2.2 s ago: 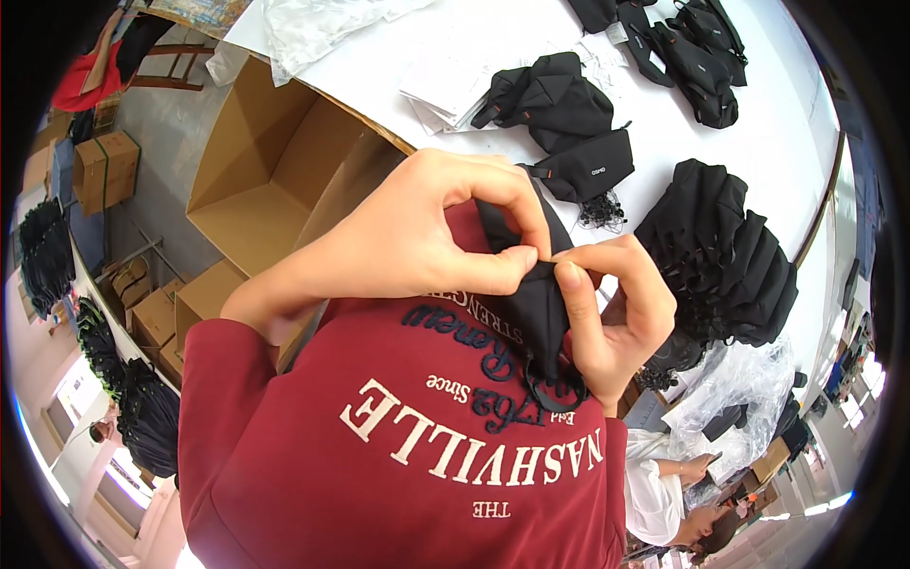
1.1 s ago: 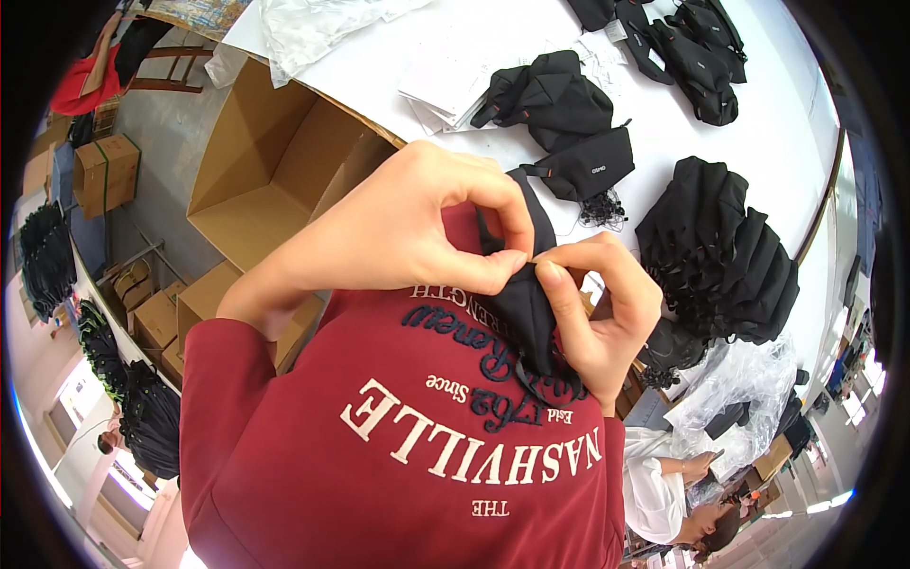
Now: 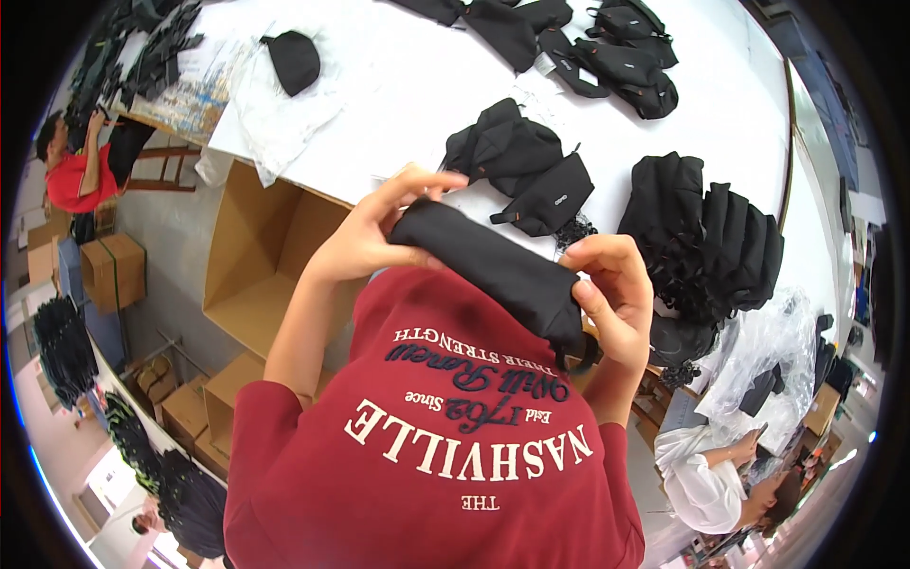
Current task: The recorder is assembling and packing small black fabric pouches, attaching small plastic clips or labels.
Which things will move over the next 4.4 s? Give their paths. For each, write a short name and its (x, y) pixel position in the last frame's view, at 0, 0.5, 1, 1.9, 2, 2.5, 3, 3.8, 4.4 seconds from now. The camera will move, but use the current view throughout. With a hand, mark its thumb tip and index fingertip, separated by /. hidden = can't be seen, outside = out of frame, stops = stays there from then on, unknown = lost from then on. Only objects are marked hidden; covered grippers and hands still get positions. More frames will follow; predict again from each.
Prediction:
black fabric zip pouch: (491, 270) (475, 259) (482, 275) (490, 202) (490, 194) (471, 178) (397, 127) (299, 68) (299, 68)
left hand: (435, 270)/(460, 192) (421, 276)/(430, 223) (408, 335)/(397, 273) (417, 225)/(413, 192) (410, 205)/(407, 181) (386, 174)/(383, 157) (336, 132)/(315, 121) (396, 138)/(390, 119) (400, 162)/(371, 134)
right hand: (570, 299)/(572, 254) (555, 305)/(558, 276) (571, 302)/(587, 292) (565, 244)/(607, 250) (559, 236)/(611, 247) (536, 222)/(595, 231) (556, 204)/(609, 172) (563, 214)/(566, 209) (549, 256)/(560, 258)

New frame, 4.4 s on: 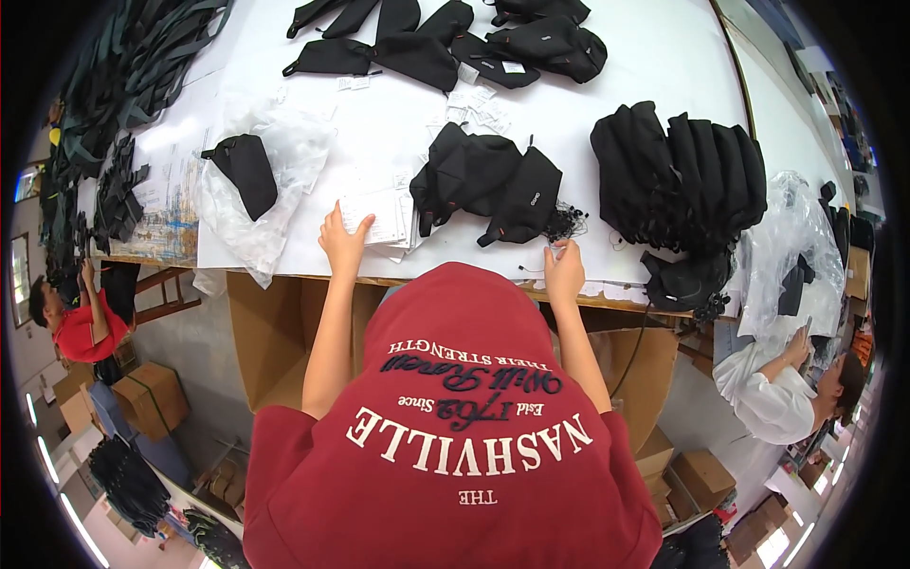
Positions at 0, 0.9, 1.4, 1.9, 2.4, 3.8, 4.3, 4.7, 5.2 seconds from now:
black and white hang tag: (373, 218) (349, 215) (404, 217) (447, 229) (476, 246) (544, 329) (587, 303) (558, 288) (558, 258)
thin black tag string with clip: (557, 248) (598, 251) (567, 226) (493, 227) (486, 245) (534, 293) (575, 280) hidden hidden
left hand: (375, 219)/(339, 202) (351, 214)/(337, 208) (425, 228)/(421, 196) (470, 226)/(479, 209) (473, 249)/(491, 221) (517, 294)/(518, 292) (569, 290)/(564, 287) (558, 234)/(549, 227) (492, 244)/(480, 234)
right hand: (546, 251)/(556, 248) (599, 242)/(595, 245) (575, 225)/(565, 225) (511, 222)/(500, 225) (483, 253)/(481, 245) (539, 296)/(541, 289) (574, 270)/(572, 275) (562, 241)/(558, 241) (566, 249)/(566, 250)

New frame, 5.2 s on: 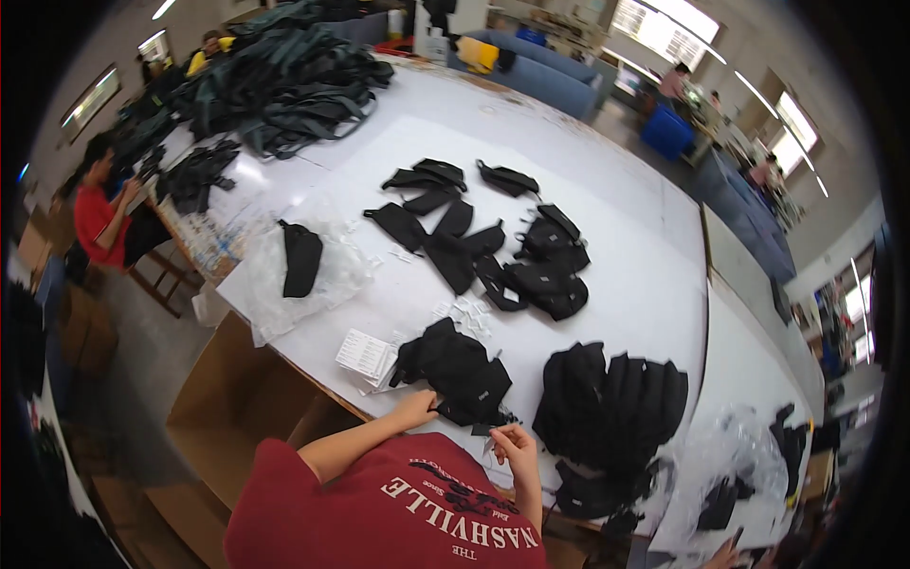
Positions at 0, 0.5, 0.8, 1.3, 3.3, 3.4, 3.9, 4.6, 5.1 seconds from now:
black fabric zip pouch: (476, 395) (489, 414) (482, 420) (462, 421) (449, 415) (449, 413) (443, 412) (428, 412) (426, 423)
black and white hang tag: (483, 431) (471, 455) (464, 451) (449, 443) hidden hidden hidden hidden (467, 451)
left hand: (439, 420)/(433, 408) (467, 419)/(475, 417) (455, 436)/(459, 431) (435, 419)/(436, 417) (449, 428)/(447, 428) (450, 428)/(446, 429) (443, 429)/(437, 430) (430, 433)/(426, 434) (450, 477)/(445, 475)
right hand: (494, 431)/(493, 434) (476, 431)/(478, 430) (461, 443)/(462, 441) (473, 442)/(477, 436) (465, 423)/(465, 413) (463, 422)/(462, 413) (457, 423)/(455, 412) (440, 428)/(442, 416) (454, 417)/(452, 428)

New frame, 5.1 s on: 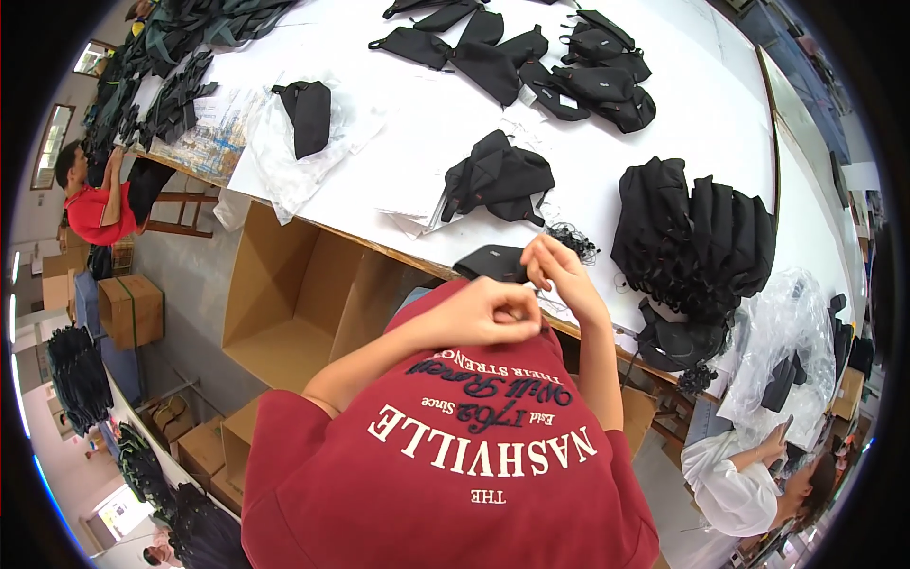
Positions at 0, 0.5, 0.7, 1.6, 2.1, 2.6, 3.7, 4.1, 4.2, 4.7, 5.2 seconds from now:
black fabric zip pouch: (493, 263) (518, 300) (543, 296) (542, 256) (544, 273) (537, 287) (483, 238) (511, 304) (518, 312) (518, 275) (548, 287)
black and white hang tag: (547, 294) (523, 313) (512, 281) (579, 227) hidden hidden (581, 278) (639, 246) (613, 246) (625, 240) hidden
thin black tag string with clip: (535, 290) hidden hidden hidden hidden hidden hidden hidden hidden (603, 285) hidden
left hand: (532, 332)/(524, 330) (505, 300)/(502, 298) (503, 241)/(507, 232) (507, 269)/(508, 253) (496, 276)/(506, 265) (499, 284)/(517, 268) (466, 245)/(469, 232) (489, 319)/(492, 304) (495, 328)/(497, 313) (493, 284)/(488, 263) (532, 283)/(535, 272)
right hand: (526, 252)/(525, 266) (522, 312)/(511, 290) (530, 296)/(528, 284) (568, 284)/(577, 271) (583, 309)/(583, 295) (577, 326)/(576, 311) (598, 277)/(596, 249) (646, 253)/(632, 254) (630, 245)/(609, 251) (630, 242)/(626, 275) (550, 300)/(560, 299)

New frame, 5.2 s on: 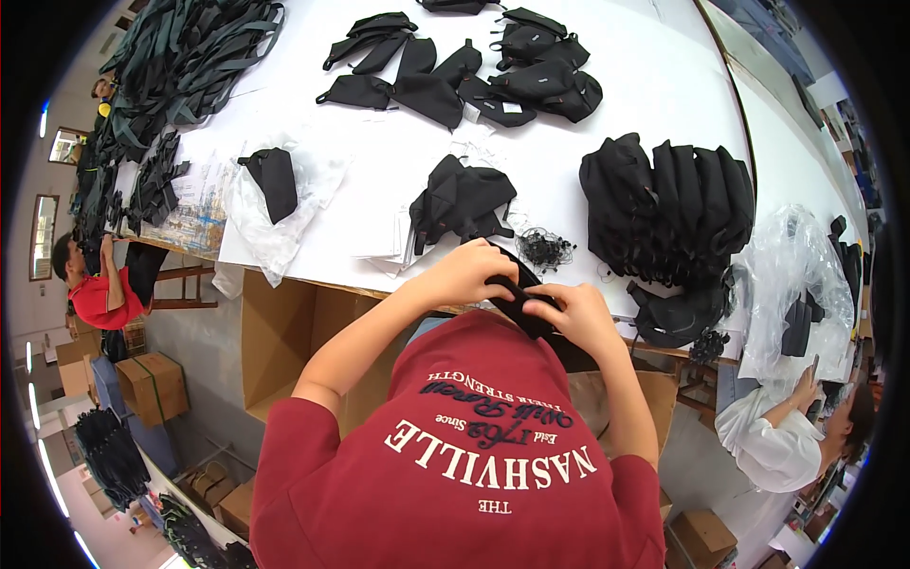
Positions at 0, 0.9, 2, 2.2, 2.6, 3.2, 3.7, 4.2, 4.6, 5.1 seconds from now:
black fabric zip pouch: (523, 296) (557, 248) (527, 253) (510, 255) (489, 202) (503, 227) (469, 195) (493, 227) (487, 281) (680, 155)
left hand: (508, 296)/(508, 284) (550, 236)/(554, 222) (524, 240)/(529, 231) (514, 223)/(521, 218) (484, 185)/(500, 191) (493, 198)/(505, 197) (470, 175)/(488, 177) (453, 201)/(466, 192) (444, 261)/(448, 239) (384, 220)/(369, 206)
right hand: (526, 309)/(539, 304) (561, 280)/(572, 282) (587, 203)/(599, 197) (556, 228)/(567, 223) (511, 270)/(520, 263) (530, 253)/(538, 248) (477, 284)/(486, 275) (515, 266)/(508, 212) (548, 286)/(546, 260) (675, 194)/(685, 166)

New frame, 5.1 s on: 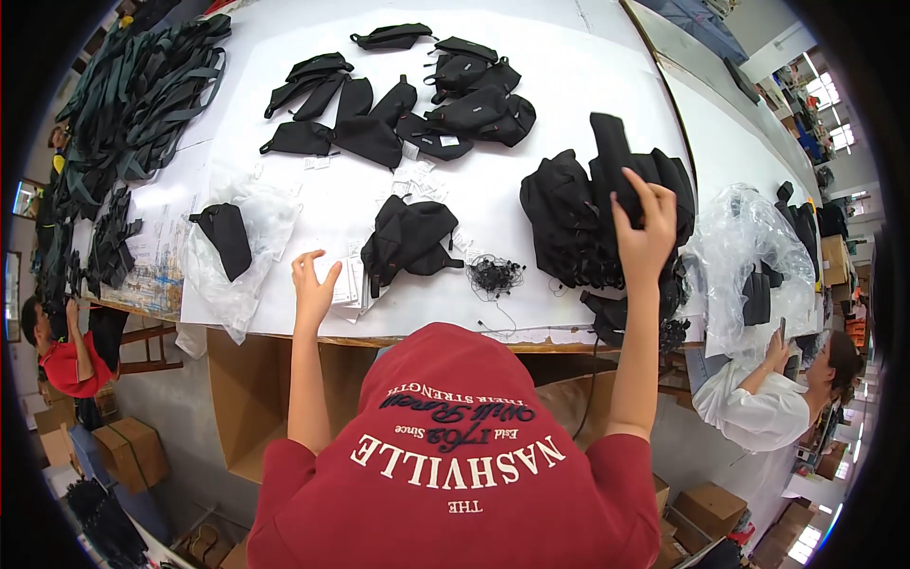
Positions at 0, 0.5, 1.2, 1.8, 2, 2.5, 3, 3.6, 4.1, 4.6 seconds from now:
black fabric zip pouch: (616, 168) (573, 183) stops
black and white hang tag: (343, 280) (343, 280) (368, 280) (445, 319) (453, 319) (465, 338) (481, 284) (462, 294) (446, 302) (464, 293)
black fabric zip pouch: (412, 232) (412, 232) (412, 232) (412, 232) (412, 232) (412, 232) (410, 235) (444, 272) (443, 276) (446, 307)
thin black tag string with clip: hidden hidden (502, 290) (468, 300) (465, 297) (466, 305) (490, 291) (470, 297) (453, 302) (463, 301)
left hand: (339, 266)/(323, 253) (332, 287)/(297, 274) (356, 277)/(336, 263) (450, 313)/(443, 309) (453, 313)/(453, 301) (457, 300)/(458, 302) (396, 283)/(385, 280) (447, 305)/(454, 298) (426, 293)/(428, 293) (453, 305)/(453, 305)
right hand: (615, 204)/(622, 176) (536, 251)/(539, 239) (499, 294)/(502, 297) (471, 304)/(475, 301) (471, 302)/(476, 297) (474, 304)/(475, 306) (489, 289)/(487, 290) (461, 307)/(461, 303) (467, 303)/(469, 297) (477, 306)/(476, 300)

